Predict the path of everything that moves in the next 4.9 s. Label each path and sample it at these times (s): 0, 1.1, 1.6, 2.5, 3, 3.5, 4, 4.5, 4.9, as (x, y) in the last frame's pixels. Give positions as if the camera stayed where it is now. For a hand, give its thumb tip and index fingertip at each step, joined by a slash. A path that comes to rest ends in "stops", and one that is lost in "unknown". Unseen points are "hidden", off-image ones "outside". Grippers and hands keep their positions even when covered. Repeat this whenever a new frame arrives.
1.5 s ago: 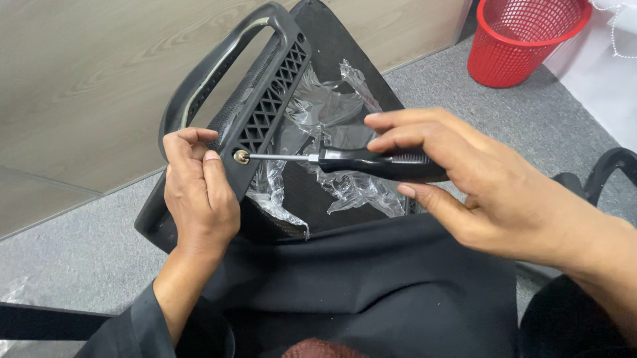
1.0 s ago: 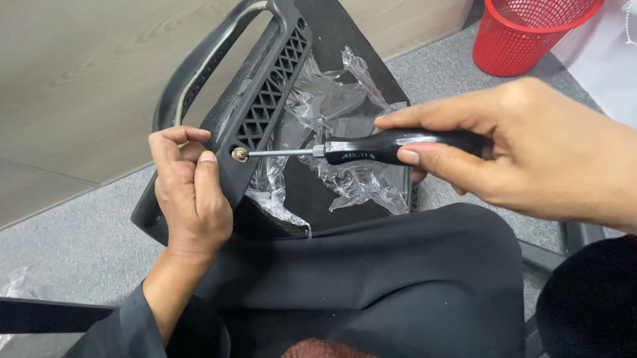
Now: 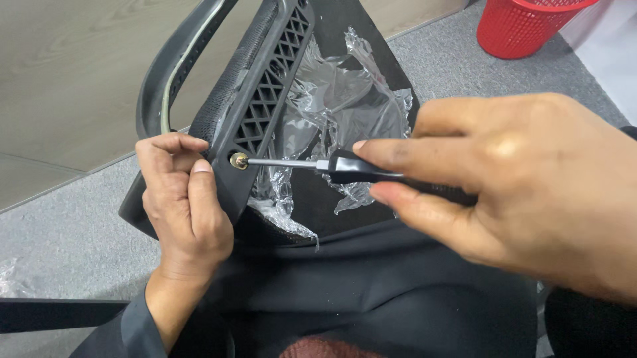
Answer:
black-handled screwdriver: (356, 169) (356, 173) (355, 175) (356, 166) (348, 166) (360, 162) (363, 162) (358, 161) (344, 177)
brass screw with washer: (238, 161) (244, 170) (243, 170) (237, 169) (234, 176) (233, 174) (236, 166) (234, 165) (227, 176)
left hand: (194, 163)/(193, 150) (214, 166)/(232, 147) (264, 176)/(229, 138) (211, 173)/(202, 131) (208, 172)/(203, 133) (220, 170)/(215, 139) (215, 168)/(219, 138) (211, 167)/(217, 135) (205, 166)/(205, 132)
right hand: (386, 198)/(370, 153) (396, 197)/(396, 171) (388, 210)/(394, 181) (406, 179)/(403, 155) (385, 175)/(374, 149) (382, 173)/(393, 147) (404, 199)/(366, 131) (381, 155)/(400, 168) (386, 198)/(357, 163)

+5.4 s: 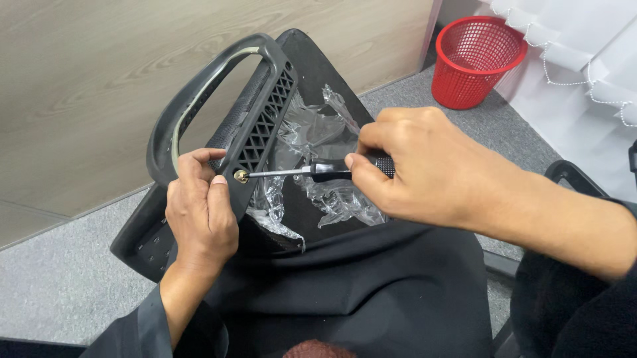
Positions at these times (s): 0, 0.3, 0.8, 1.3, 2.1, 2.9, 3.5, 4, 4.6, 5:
right hand: (353, 167)/(363, 155) (361, 189)/(360, 165) (346, 188)/(362, 167) (356, 180)/(348, 162) (355, 175)/(350, 159) (372, 185)/(365, 151) (334, 160)/(369, 170) (349, 179)/(350, 163) (348, 188)/(377, 145) (365, 183)/(357, 164)

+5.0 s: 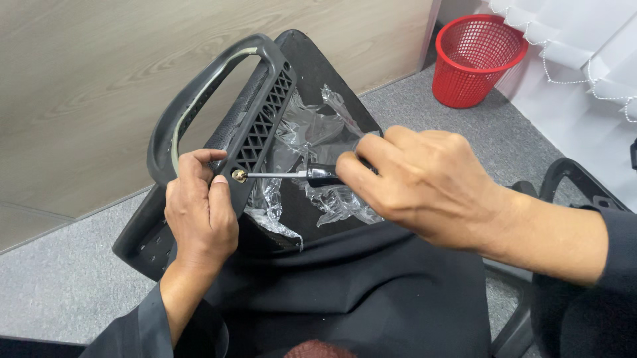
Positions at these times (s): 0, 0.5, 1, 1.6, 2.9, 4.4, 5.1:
right hand: (365, 178)/(356, 160) (373, 206)/(353, 159) (364, 207)/(343, 159) (338, 170)/(353, 164) (357, 203)/(342, 169) (353, 187)/(349, 151) (347, 166)/(355, 160)

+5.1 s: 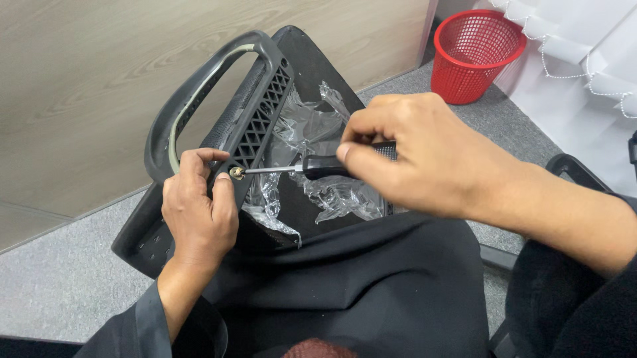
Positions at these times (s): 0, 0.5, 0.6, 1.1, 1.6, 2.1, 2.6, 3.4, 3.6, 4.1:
black-handled screwdriver: (322, 166) (324, 167) (312, 170) (325, 170) (320, 165) (351, 134) (286, 155) (266, 162) (269, 157) (253, 169)
right hand: (345, 161)/(354, 155) (343, 182)/(347, 157) (354, 187)/(343, 166) (347, 185)/(360, 165) (362, 168)/(352, 155) (343, 165)/(357, 160) (253, 172)/(261, 180) (241, 178)/(252, 181) (237, 175)/(252, 183) (241, 183)/(250, 173)

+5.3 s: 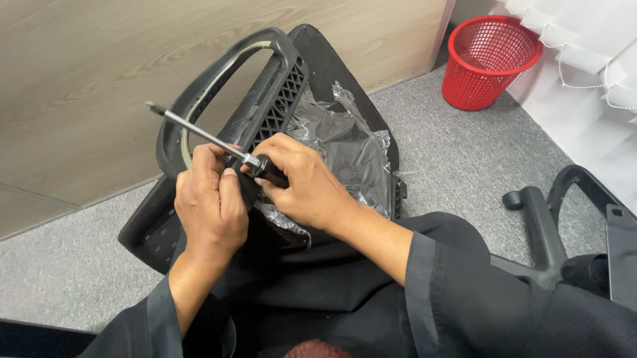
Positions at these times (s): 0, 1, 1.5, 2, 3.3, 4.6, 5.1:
black-handled screwdriver: (266, 169) (269, 158) (276, 153) (270, 161) (303, 149) (309, 153) (309, 156)
black plastic chair armrest: (270, 115) (271, 116) (269, 115) (270, 116) (268, 118) (269, 125) (265, 128)
black chair seat with torn plastic wrap: (324, 138) (324, 138) (324, 138) (324, 138) (324, 138) (320, 148) (319, 151)
left hand: (228, 172)/(234, 154) (229, 172)/(235, 154) (229, 173)/(235, 155) (230, 173)/(235, 155) (229, 173)/(235, 156) (248, 174)/(221, 170) (241, 170)/(213, 178)
right hand: (254, 182)/(253, 163) (249, 168)/(268, 171) (249, 171)/(271, 172) (252, 178)/(260, 166) (279, 161)/(270, 158) (278, 157)/(287, 163) (281, 160)/(287, 167)

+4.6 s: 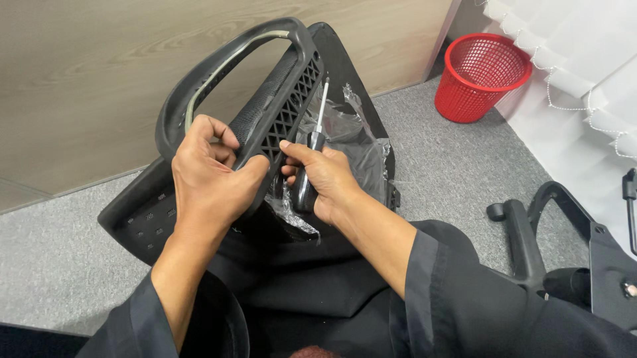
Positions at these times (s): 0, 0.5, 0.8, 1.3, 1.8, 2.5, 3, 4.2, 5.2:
black-handled screwdriver: (316, 143) (315, 146) (313, 169) (304, 175) (307, 177) (316, 163) (323, 139) (326, 165) (329, 179)
black plastic chair armrest: (283, 106) (277, 111) (267, 108) (273, 109) (270, 110) (286, 129) (290, 126) (294, 130) (300, 133)
black chair seat with torn plastic wrap: (332, 135) (331, 138) (322, 144) (325, 147) (322, 149) (325, 141) (328, 134) (330, 141) (331, 145)
left hand: (256, 155)/(228, 148) (248, 151)/(218, 157) (240, 139)/(218, 140) (260, 193)/(243, 124) (257, 190)/(239, 106) (272, 210)/(265, 133) (278, 211)/(274, 137) (295, 195)/(271, 158) (273, 154)/(270, 163)
right hand: (284, 144)/(292, 152) (287, 148)/(292, 155) (273, 191)/(295, 180) (261, 211)/(298, 190) (266, 213)/(302, 195) (275, 187)/(302, 177) (288, 157)/(308, 151) (293, 189)/(304, 171) (291, 203)/(302, 192)

